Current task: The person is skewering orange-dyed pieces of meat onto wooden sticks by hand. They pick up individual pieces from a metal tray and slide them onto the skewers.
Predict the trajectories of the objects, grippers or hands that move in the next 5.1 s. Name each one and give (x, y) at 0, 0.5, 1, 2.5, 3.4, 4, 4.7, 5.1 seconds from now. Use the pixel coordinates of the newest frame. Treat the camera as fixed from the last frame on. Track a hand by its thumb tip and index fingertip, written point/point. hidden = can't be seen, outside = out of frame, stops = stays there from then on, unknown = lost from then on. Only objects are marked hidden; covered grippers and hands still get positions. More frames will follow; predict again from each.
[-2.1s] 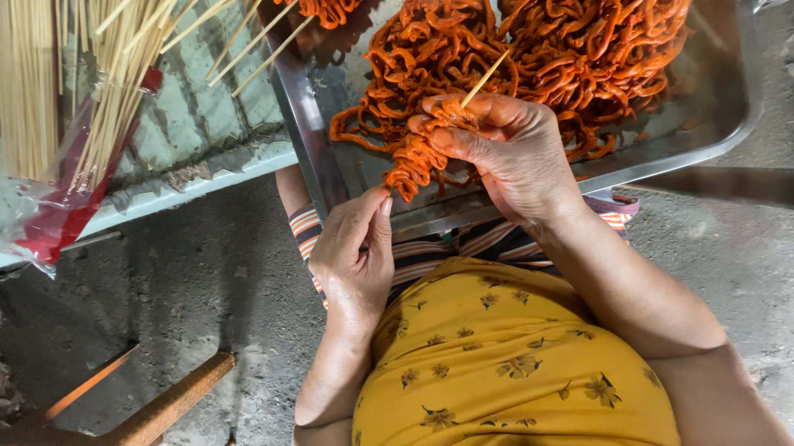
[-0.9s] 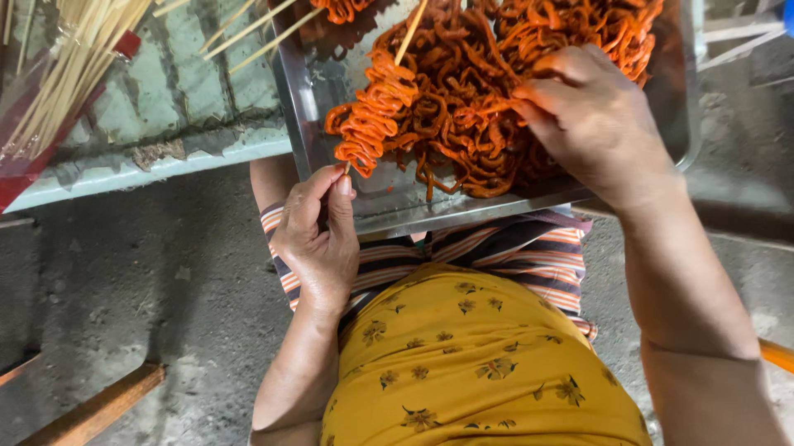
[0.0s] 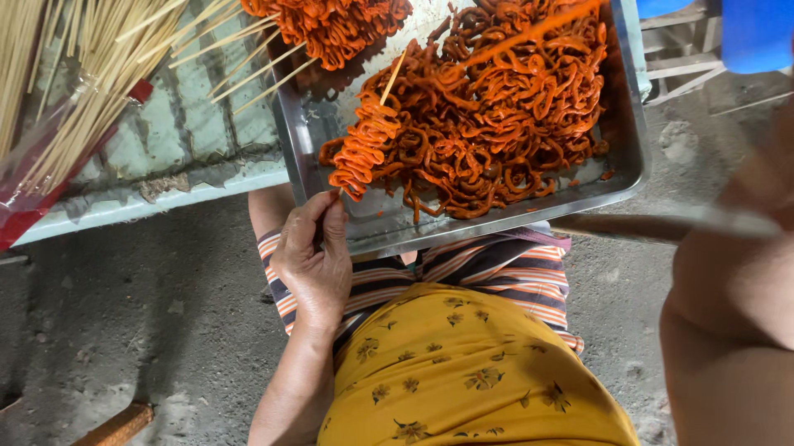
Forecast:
wooden skewer with orange meat: (365, 142) (359, 144) (328, 142) (412, 185) (404, 192) (403, 191) (396, 176) (408, 185)
long orange meat strand: (533, 32) (509, 66) (490, 93) (488, 128) (479, 134) (472, 130) (460, 133) (480, 122)
left hand: (336, 203)/(330, 195) (331, 204)/(328, 192) (317, 203)/(315, 198) (366, 228)/(360, 217) (356, 235)/(351, 224) (356, 238)/(351, 223) (351, 227)/(342, 217) (363, 233)/(354, 223)
right hand: (697, 22)/outside (627, 30)/(619, 2) (488, 113)/(480, 68) (502, 110)/(492, 98) (498, 118)/(494, 100) (493, 127)/(492, 110) (487, 151)/(486, 135) (513, 112)/(511, 99)

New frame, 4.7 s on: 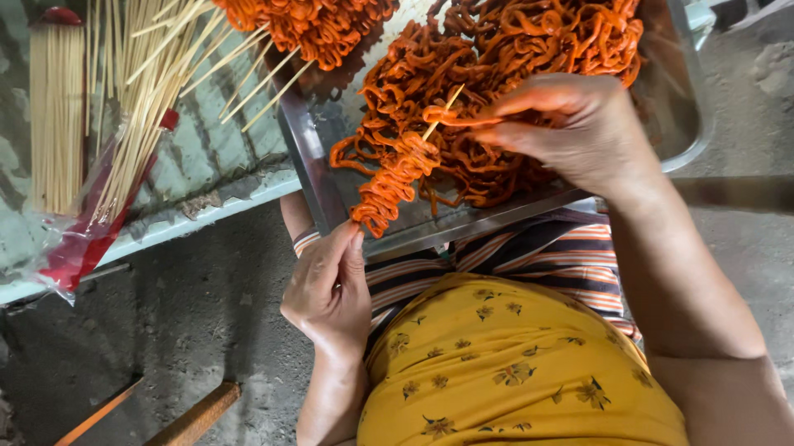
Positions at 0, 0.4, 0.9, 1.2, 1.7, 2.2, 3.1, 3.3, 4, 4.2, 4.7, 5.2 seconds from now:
wooden skewer with orange meat: (397, 177) (410, 185) (409, 187) (405, 189) (400, 185) (402, 187) (409, 182) (398, 177) (412, 178) (413, 182) (404, 185) (409, 187)
long orange meat strand: (462, 120) (479, 108) (479, 108) (472, 119) (467, 110) (466, 115) (452, 143) (440, 137) (470, 119) stops
right hand: (494, 136)/(491, 118) (514, 92)/(512, 75) (502, 96)/(493, 90) (506, 110)/(492, 94) (494, 100)/(479, 77) (487, 114)/(490, 96) (469, 137)/(472, 113) (465, 164)/(461, 131) (500, 101)/(501, 85) (502, 102)/(500, 86) (505, 109)/(491, 95) (497, 111)/(495, 93)

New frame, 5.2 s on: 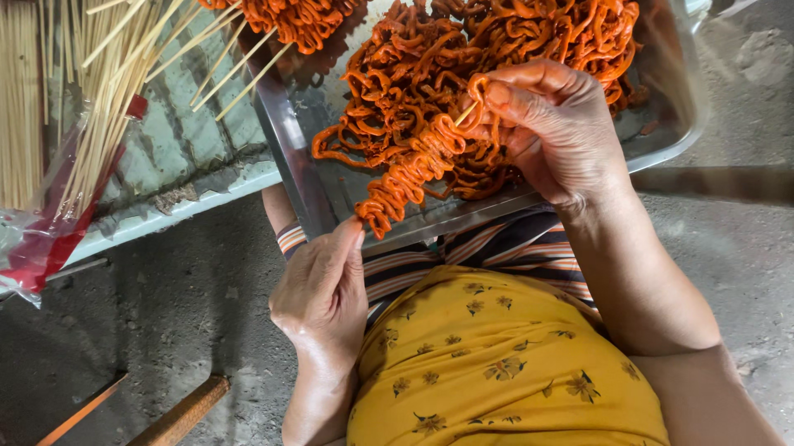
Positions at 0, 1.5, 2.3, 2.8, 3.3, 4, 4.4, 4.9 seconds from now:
wooden skewer with orange meat: (409, 175) (393, 155) (414, 163) (413, 171) (410, 170) (417, 173) (418, 166) (412, 165)
long orange meat strand: (479, 105) (453, 108) (482, 98) (477, 102) (477, 98) (474, 117) (463, 119) (473, 109)
left hand: (360, 234)/(349, 221) (344, 223)/(333, 213) (360, 230)/(349, 222) (355, 243)/(343, 228) (356, 235)/(344, 226) (359, 238)/(350, 229) (362, 232)/(351, 225) (358, 230)/(348, 223)
right hand: (504, 94)/(501, 75) (495, 129)/(499, 107) (508, 85)/(503, 74) (496, 100)/(497, 80) (505, 89)/(496, 72) (499, 108)/(501, 94) (490, 125)/(478, 79) (534, 96)/(531, 81)

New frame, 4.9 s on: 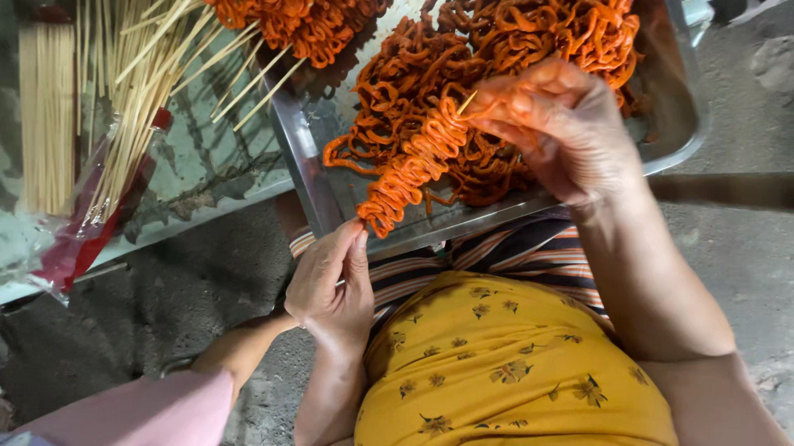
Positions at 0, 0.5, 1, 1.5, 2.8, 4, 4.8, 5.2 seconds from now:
wooden skewer with orange meat: (413, 167) (416, 164) (417, 172) (416, 168) (419, 157) (427, 159) (427, 157) (429, 150)
long orange meat strand: (471, 114) (473, 96) (471, 99) (472, 103) (466, 102) (473, 100) (467, 108) (465, 104)
left hand: (360, 230)/(351, 223) (363, 228)/(354, 222) (361, 238)/(353, 227) (358, 234)/(349, 226) (369, 222)/(359, 212) (371, 229)/(364, 221) (373, 229)/(366, 215) (376, 218)/(368, 207)
right hand: (530, 101)/(527, 87) (507, 94)/(500, 86) (497, 106)/(496, 84) (505, 99)/(491, 81) (506, 82)/(490, 57) (501, 103)/(504, 90) (491, 106)/(490, 97) (487, 103)/(489, 94)

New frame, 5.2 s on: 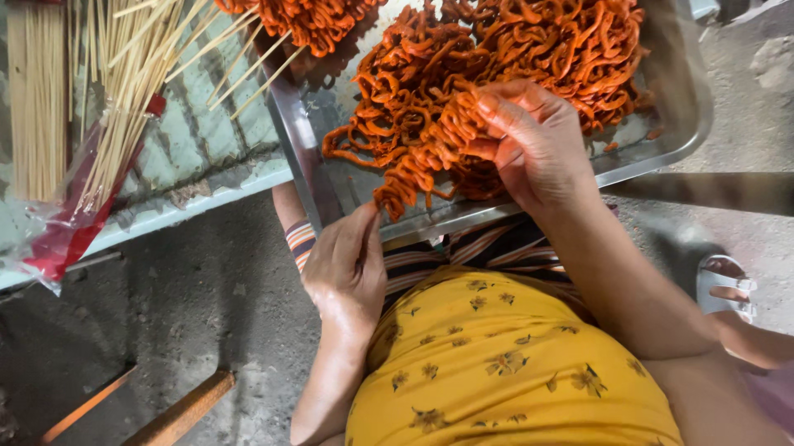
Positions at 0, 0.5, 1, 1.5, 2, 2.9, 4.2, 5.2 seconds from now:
wooden skewer with orange meat: (431, 151) (435, 146) (426, 157) (423, 164) (419, 165) (443, 162) (437, 159) (454, 124)
long orange meat strand: (466, 107) (468, 107) (461, 112) (464, 121) (461, 118) (487, 112) (468, 112) hidden
left hand: (376, 218)/(369, 206) (384, 207)/(377, 199) (366, 217)/(359, 211) (365, 228)/(356, 221) (361, 229)/(354, 221) (381, 230)/(376, 220) (393, 225)/(384, 216) (390, 217)/(381, 210)
right hand: (489, 106)/(490, 97) (486, 107)/(488, 91) (504, 89)/(481, 69) (487, 105)/(472, 93) (489, 105)/(481, 84) (510, 105)/(510, 84) (491, 110)/(486, 85) (428, 179)/(420, 132)

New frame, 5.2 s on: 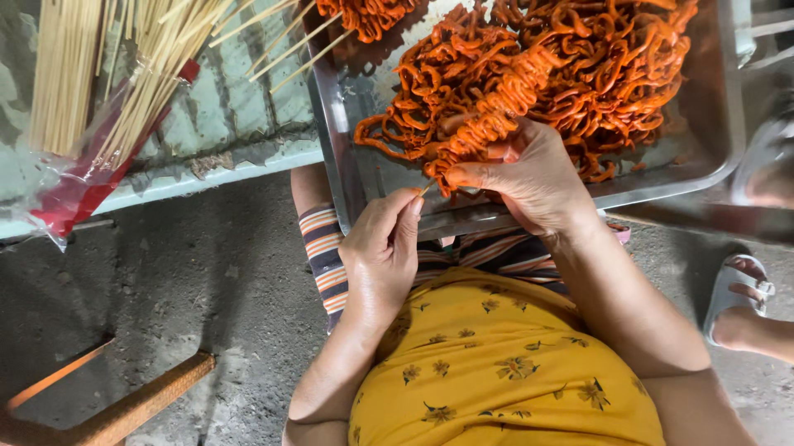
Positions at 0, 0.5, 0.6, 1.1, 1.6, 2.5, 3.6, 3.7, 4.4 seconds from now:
wooden skewer with orange meat: (491, 118) (490, 121) (447, 92) outside outside outside outside stops
left hand: (419, 200)/(412, 192) (411, 194)/(408, 185) (372, 172)/(374, 163) outside (254, 13)/(240, 0) outside outside (279, 20)/(276, 7) (460, 348)/(468, 316)
right hand: (462, 167)/(458, 121) (470, 166)/(470, 122) (497, 174)/(490, 122) (520, 194)/(520, 168) (525, 196)/(526, 170) (521, 204)/(525, 177) (521, 197)/(524, 170) (524, 198)/(524, 172) (644, 236)/(643, 217)

